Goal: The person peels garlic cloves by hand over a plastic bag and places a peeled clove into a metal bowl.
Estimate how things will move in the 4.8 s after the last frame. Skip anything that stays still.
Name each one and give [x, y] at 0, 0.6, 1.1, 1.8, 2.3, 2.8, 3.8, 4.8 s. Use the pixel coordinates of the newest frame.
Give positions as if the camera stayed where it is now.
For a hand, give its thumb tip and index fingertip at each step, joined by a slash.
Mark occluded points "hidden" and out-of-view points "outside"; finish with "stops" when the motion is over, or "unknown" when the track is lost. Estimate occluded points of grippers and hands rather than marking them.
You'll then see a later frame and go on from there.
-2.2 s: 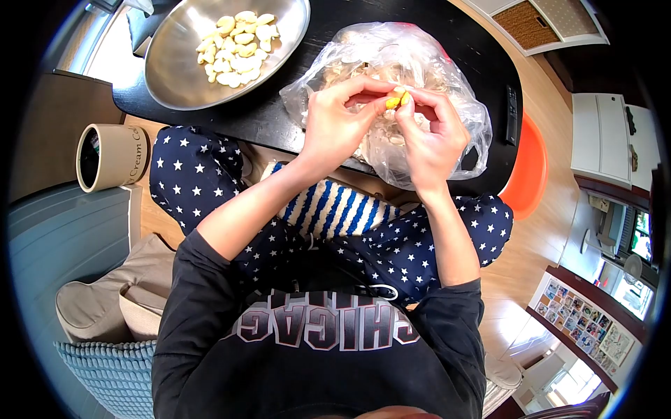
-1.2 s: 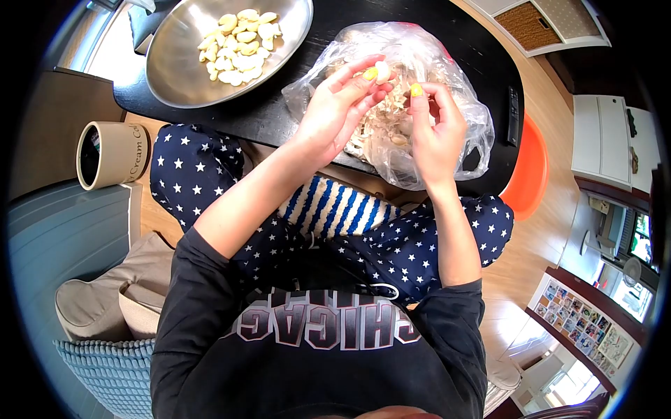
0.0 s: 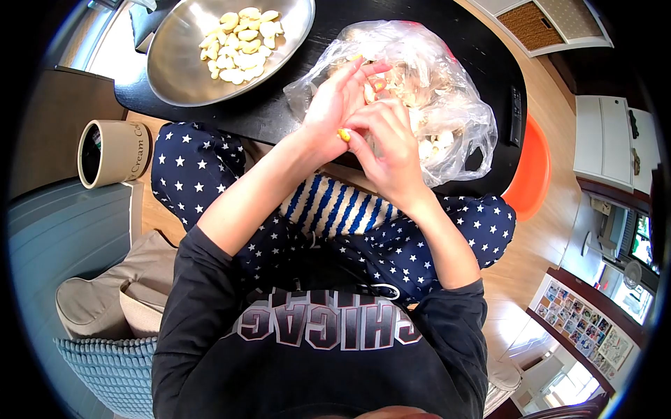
garlic clove: [369, 92] [377, 88] [397, 86] [405, 90] [404, 91] [387, 70] [384, 68] [409, 92]
left hand: [358, 60]/[393, 70] [376, 83]/[391, 65] [384, 84]/[405, 82] [399, 96]/[408, 83] [397, 98]/[406, 83] [370, 74]/[392, 75] [366, 71]/[383, 71] [393, 102]/[402, 85]
right hand: [350, 137]/[351, 121] [426, 99]/[425, 82] [401, 102]/[406, 84] [414, 102]/[420, 89] [412, 103]/[419, 95] [396, 114]/[402, 104] [415, 107]/[415, 99] [416, 104]/[423, 95]

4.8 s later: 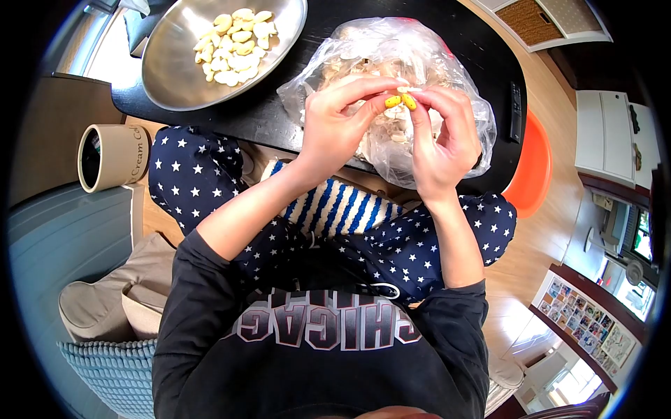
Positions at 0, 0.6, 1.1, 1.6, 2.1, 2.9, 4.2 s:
garlic clove: [403, 90] [408, 96] [408, 100] [392, 78] [375, 68] [382, 79] [385, 86]
left hand: [387, 101]/[395, 83] [390, 105]/[400, 89] [393, 109]/[400, 93] [373, 84]/[391, 75] [356, 70]/[375, 64] [364, 78]/[374, 75] [379, 90]/[379, 79]
right hand: [410, 103]/[417, 93] [411, 107]/[422, 100] [411, 108]/[421, 104] [395, 114]/[403, 108] [383, 121]/[390, 115] [396, 103]/[402, 86] [397, 105]/[398, 92]

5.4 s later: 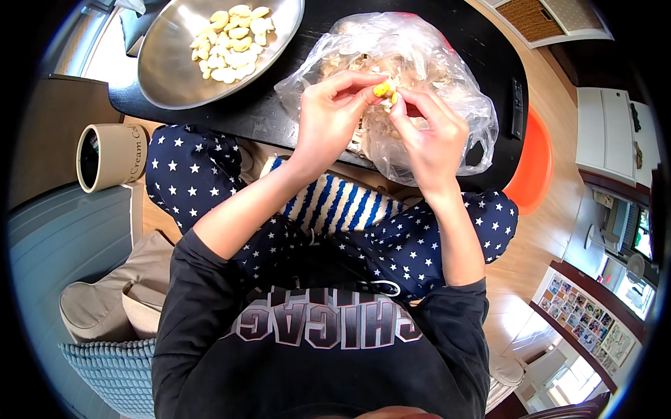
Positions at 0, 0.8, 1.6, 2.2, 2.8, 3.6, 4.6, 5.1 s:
garlic clove: [389, 87] [390, 88] [376, 71] [388, 87] [387, 86] [387, 90] [389, 90] [384, 85]
left hand: [377, 90]/[385, 78] [379, 89]/[384, 76] [357, 68]/[374, 60] [369, 85]/[393, 84] [370, 78]/[399, 81] [377, 82]/[397, 89] [379, 86]/[393, 96] [364, 72]/[392, 84]
right hand: [397, 103]/[399, 91] [400, 102]/[403, 92] [415, 95]/[417, 92] [397, 102]/[400, 87] [400, 100]/[403, 86] unknown

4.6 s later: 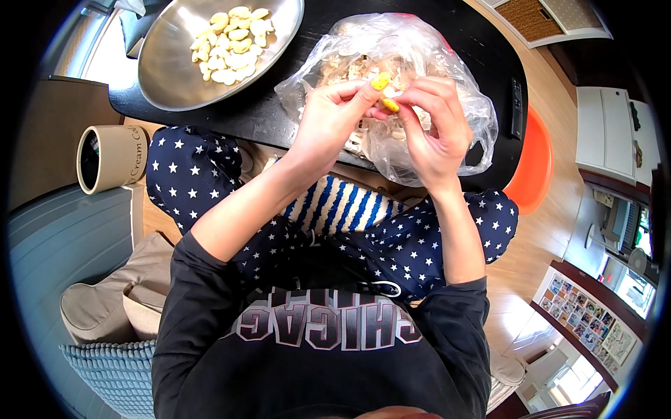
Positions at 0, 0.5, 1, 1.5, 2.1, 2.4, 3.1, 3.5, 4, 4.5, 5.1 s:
garlic clove: [388, 91] [383, 85] [388, 94] [393, 102] [380, 80] [378, 83] [380, 81] [387, 85] [399, 84] [401, 85] hidden
left hand: [378, 87]/[392, 97] [363, 73]/[391, 85] [371, 80]/[396, 91] [377, 81]/[403, 99] [357, 69]/[384, 75] [361, 71]/[384, 80] [362, 70]/[394, 73] [373, 71]/[392, 58] [388, 88]/[392, 34] [388, 96]/[403, 41] [204, 24]/outside
right hand: [392, 104]/[399, 95] [406, 99]/[417, 89] [397, 102]/[400, 92] [401, 105]/[405, 95] [427, 85]/[431, 76] [398, 102]/[397, 84] [430, 87]/[428, 78] [412, 91]/[408, 75] [423, 90]/[420, 82] [417, 97]/[418, 85] [414, 98]/[410, 93]

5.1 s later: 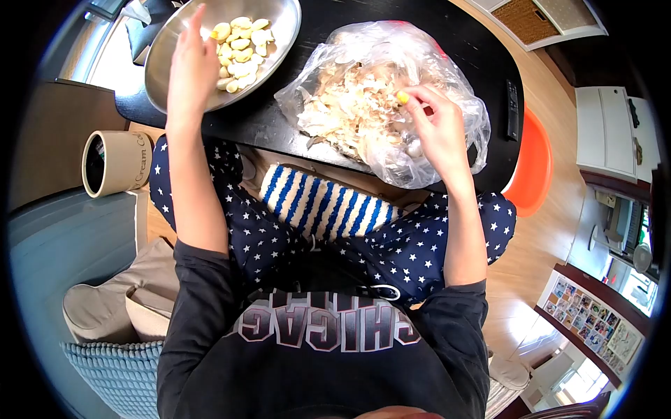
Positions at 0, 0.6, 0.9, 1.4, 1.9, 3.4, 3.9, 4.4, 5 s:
left hand: [207, 34]/[199, 8] [381, 124]/[390, 110] [376, 122]/[378, 110] [370, 107]/[378, 95] [358, 96]/[370, 86] [375, 102]/[370, 87] [370, 90]/[368, 81] [378, 91]/[381, 89] [378, 87]/[389, 87]
right hand: [406, 101]/[403, 97] [406, 96]/[405, 94] [400, 111]/[403, 101] [404, 97]/[403, 84] [391, 121]/[392, 111] [393, 98]/[393, 82] [410, 95]/[411, 87] [395, 93]/[389, 77] [395, 92]/[397, 81]

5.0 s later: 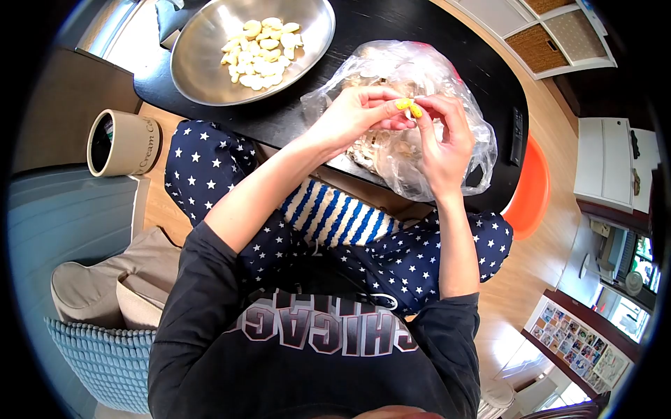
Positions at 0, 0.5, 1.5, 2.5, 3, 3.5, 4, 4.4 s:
garlic clove: [408, 111] [405, 115] [405, 109] [401, 108] [391, 98] [393, 90] [403, 108] [408, 107]
left hand: [403, 105]/[412, 105] [399, 112]/[407, 110] [394, 102]/[407, 101] [389, 109]/[402, 107] [379, 93]/[393, 93] [376, 85]/[391, 80] [394, 105]/[406, 100] [397, 110]/[406, 99]
right hand: [417, 111]/[421, 101] [414, 112]/[417, 105] [416, 112]/[420, 102] [408, 120]/[413, 109] [400, 128]/[405, 117] [415, 115]/[414, 105] stops

